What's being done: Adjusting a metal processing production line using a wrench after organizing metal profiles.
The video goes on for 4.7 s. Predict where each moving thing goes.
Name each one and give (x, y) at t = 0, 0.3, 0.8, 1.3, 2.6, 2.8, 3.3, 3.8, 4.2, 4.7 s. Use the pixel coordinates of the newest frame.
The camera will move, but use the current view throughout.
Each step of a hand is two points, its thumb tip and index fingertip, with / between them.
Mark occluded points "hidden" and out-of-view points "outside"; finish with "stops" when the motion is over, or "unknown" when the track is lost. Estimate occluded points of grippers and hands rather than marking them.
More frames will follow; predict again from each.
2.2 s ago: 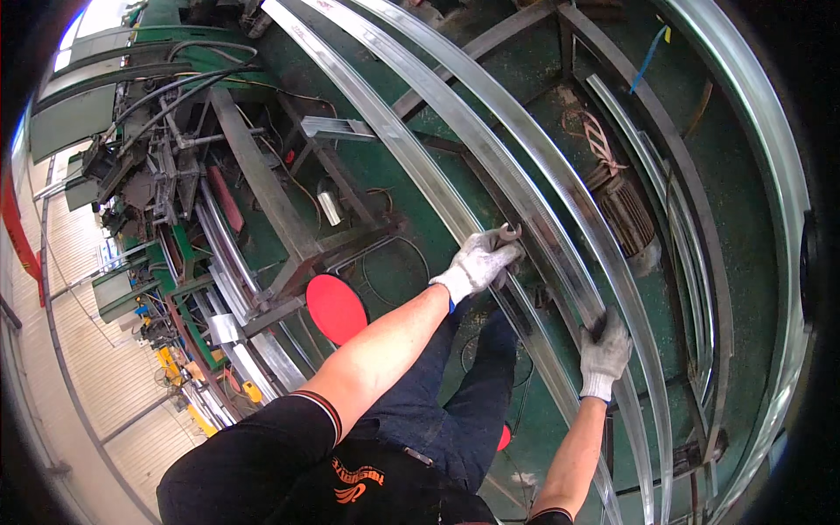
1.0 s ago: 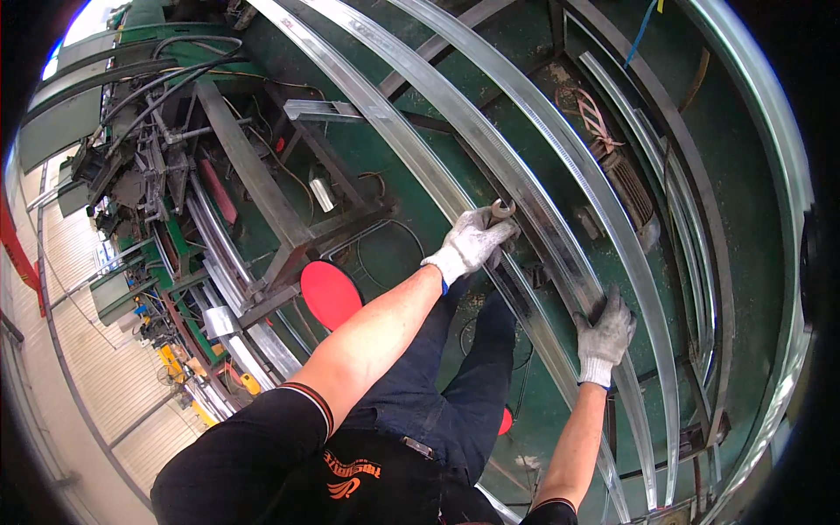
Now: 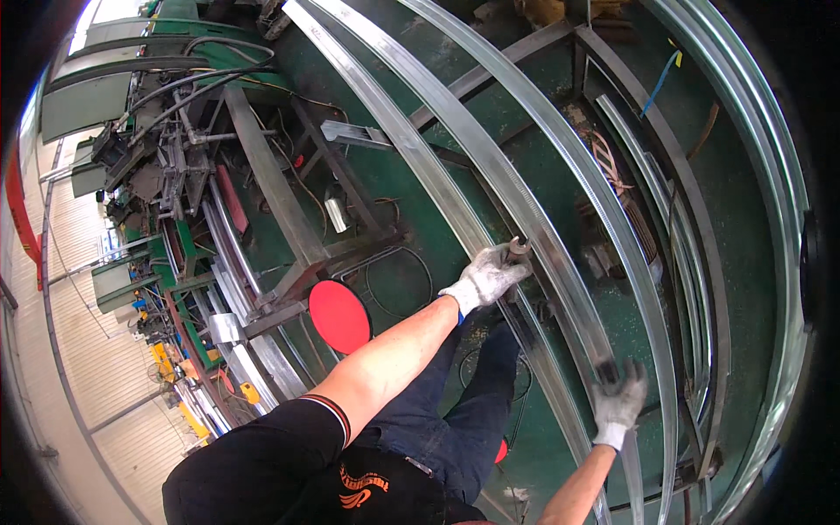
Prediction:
steel open-end wrench: (516, 253) (517, 251) (477, 233) (457, 243) (255, 184) (249, 153) (249, 19) outside outside outside
long galvanized steel channel: (525, 217) (523, 222) (467, 237) (473, 278) (305, 83) (287, 63) (298, 23) stops
long galvanized steel channel: (601, 197) (601, 197) (601, 197) (601, 197) (601, 197) (601, 197) (601, 197) (601, 197) (430, 70) (405, 41)
left hand: (524, 269)/(524, 260) (527, 266)/(527, 258) (503, 251)/(530, 218) (488, 253)/(499, 241) (261, 190)/(262, 177) (254, 153)/(258, 143) (249, 25)/(259, 15) outside outside outside
right hand: (599, 384)/(622, 364) (593, 374)/(618, 350) (587, 399)/(608, 381) (558, 405)/(576, 389) (426, 143)/(454, 151) (399, 113)/(426, 120) (364, 81)/(380, 90) (348, 41)/(359, 52) (347, 7)/(357, 35) (344, 3)/(351, 24)

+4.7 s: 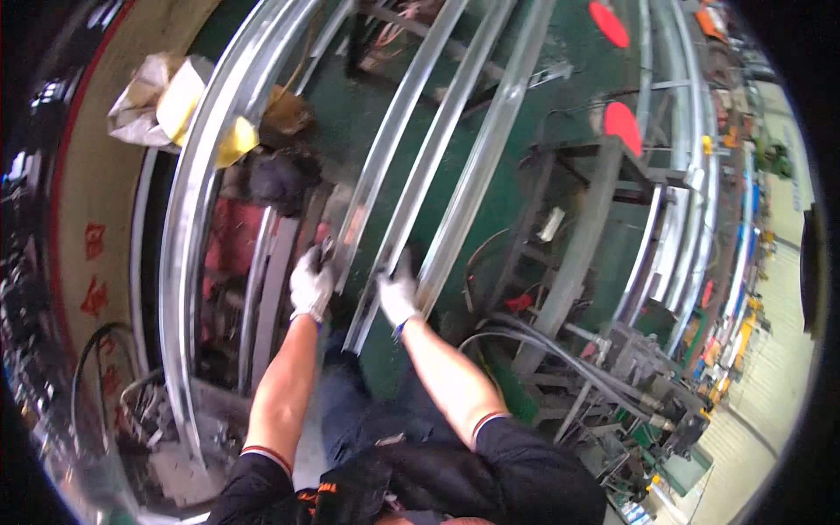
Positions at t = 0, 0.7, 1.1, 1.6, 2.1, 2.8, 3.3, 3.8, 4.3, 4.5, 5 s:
steel open-end wrench: (322, 256) (332, 288) (345, 262) (333, 279) (327, 304) (332, 275) (347, 451) (262, 487) (112, 470) (99, 456) (103, 466)
long galvanized steel channel: (437, 138) (400, 204) (394, 221) (377, 266) (372, 268) (381, 262) (403, 373) (586, 378) (483, 173) (479, 100) (534, 109)
long galvanized steel channel: (390, 131) (383, 192) (379, 214) (359, 263) (354, 266) (364, 247) hidden hidden hidden hidden (466, 170)
left hand: (335, 262)/(331, 250) (352, 302)/(340, 284) (368, 279)/(358, 259) (354, 291)/(349, 287) (348, 309)/(345, 301) (351, 285)/(348, 279) (371, 464)/(364, 434) (286, 488)/(285, 474) (116, 473)/(99, 462) (105, 459)/(90, 449) (108, 471)/(96, 463)
right hand: (387, 272)/(410, 252) (376, 288)/(393, 260) (388, 255)/(410, 231) (393, 242)/(405, 230) (360, 284)/(371, 273) (384, 282)/(411, 266) (449, 413)/(372, 378) (445, 462)/(370, 453) (389, 339)/(365, 329) (388, 296)/(371, 291) (488, 245)/(447, 227)

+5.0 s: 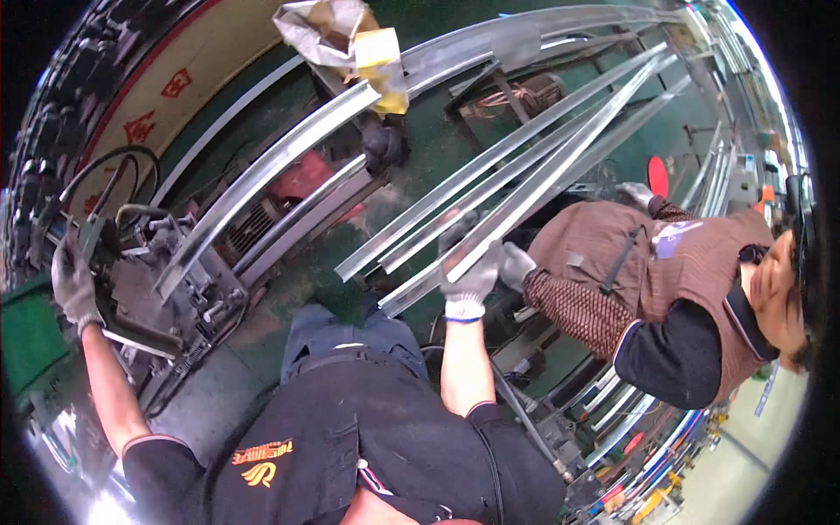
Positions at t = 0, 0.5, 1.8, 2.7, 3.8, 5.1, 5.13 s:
steel open-end wrench: (71, 247) (89, 243) (81, 234) (78, 232) (80, 237) (201, 469) (200, 473)
long galvanized steel channel: (558, 164) (544, 162) (433, 265) outside (345, 372) hidden hidden
left hand: (72, 254)/(65, 240) (79, 263)/(70, 244) (81, 244)/(81, 234) (78, 238)/(79, 227) (81, 246)/(81, 233) (208, 476)/(202, 467) (205, 479)/(199, 470)
right hand: (496, 235)/(476, 213) (447, 234)/(441, 234) (377, 337)/(343, 314) outside (361, 413)/(315, 352) (241, 357)/(244, 348) (230, 366)/(231, 355)

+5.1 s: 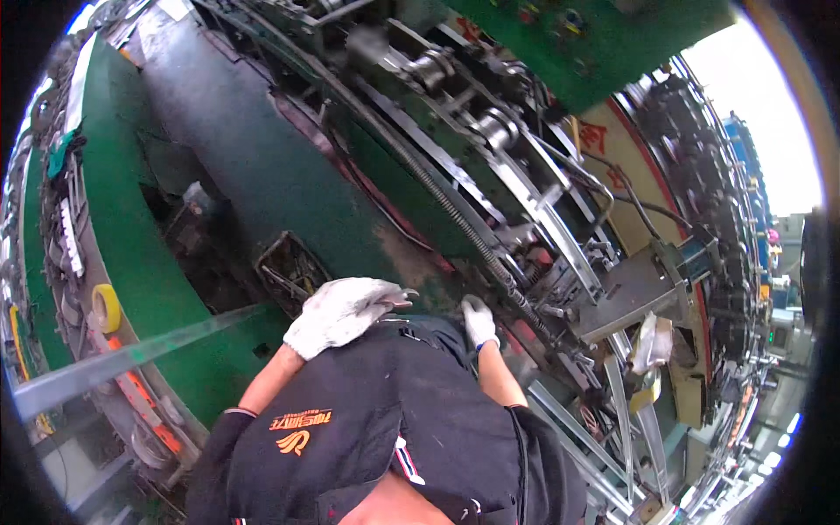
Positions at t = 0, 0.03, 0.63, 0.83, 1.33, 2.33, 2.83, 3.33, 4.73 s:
steel open-end wrench: (394, 297) (376, 286) (244, 184) (224, 136) (186, 88) (121, 50) (113, 40) (110, 23) outside
left hand: (386, 311)/(398, 298) (368, 298)/(379, 284) (238, 190)/(245, 181) (218, 141)/(224, 135) (184, 92)/(188, 98) (120, 50)/(125, 56) (111, 44)/(114, 44) (104, 24)/(105, 24) outside
right hand: (463, 302)/(462, 299) (452, 288)/(454, 283) (268, 162)/(268, 159) (247, 123)/(247, 124) (189, 77)/(187, 83) (119, 44)/(120, 50) (116, 32)/(117, 36) (119, 19)/(119, 22) outside

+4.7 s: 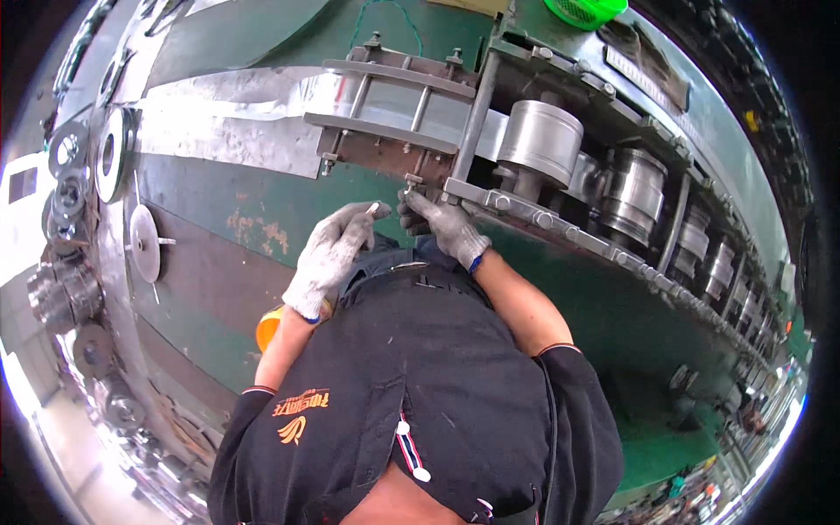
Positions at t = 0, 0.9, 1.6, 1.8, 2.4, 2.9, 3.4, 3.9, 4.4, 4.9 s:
steel open-end wrench: (374, 210) (397, 165) (332, 160) (334, 160) (328, 161) (331, 161) (327, 161) (323, 163) (322, 162) (333, 160)
left hand: (368, 219)/(381, 212) (392, 167)/(394, 167) (369, 106)/(371, 125) (365, 105)/(366, 119) (349, 107)/(350, 120) (353, 110)/(352, 118) (350, 112)/(349, 120) (347, 106)/(347, 116) (346, 105)/(350, 114) (361, 108)/(363, 120)
right hand: (408, 195)/(404, 203) (408, 200)/(405, 195) (382, 205)/(388, 203) (369, 215)/(371, 205) (366, 224)/(366, 212) (365, 224)/(365, 212) (365, 218)/(367, 207) (384, 213)/(383, 200) (368, 215)/(371, 202) (371, 209)/(376, 197)

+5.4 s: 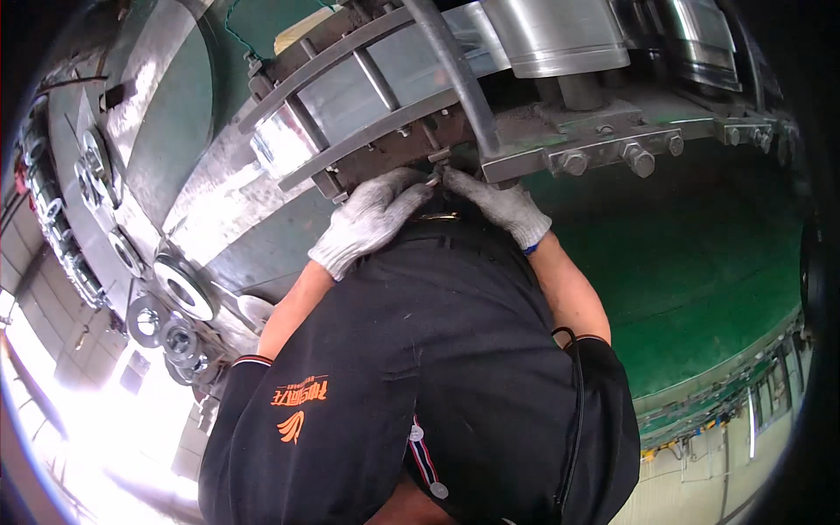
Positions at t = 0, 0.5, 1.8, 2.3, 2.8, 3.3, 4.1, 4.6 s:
steel open-end wrench: (428, 182) hidden (242, 40) (248, 37) (238, 50) (246, 125) stops
left hand: (423, 190)/(420, 180) (438, 176)/(436, 168) (266, 49)/(274, 39) (269, 48)/(278, 36) (258, 52)/(270, 39) (262, 45)/(274, 39) stops
right hand: (443, 180)/(449, 167) (449, 176)/(457, 164) (462, 169)/(458, 162) (464, 165)/(459, 163) (457, 180)/(451, 169) (367, 210)/(372, 207) (361, 210)/(375, 188) (361, 205)/(375, 190)

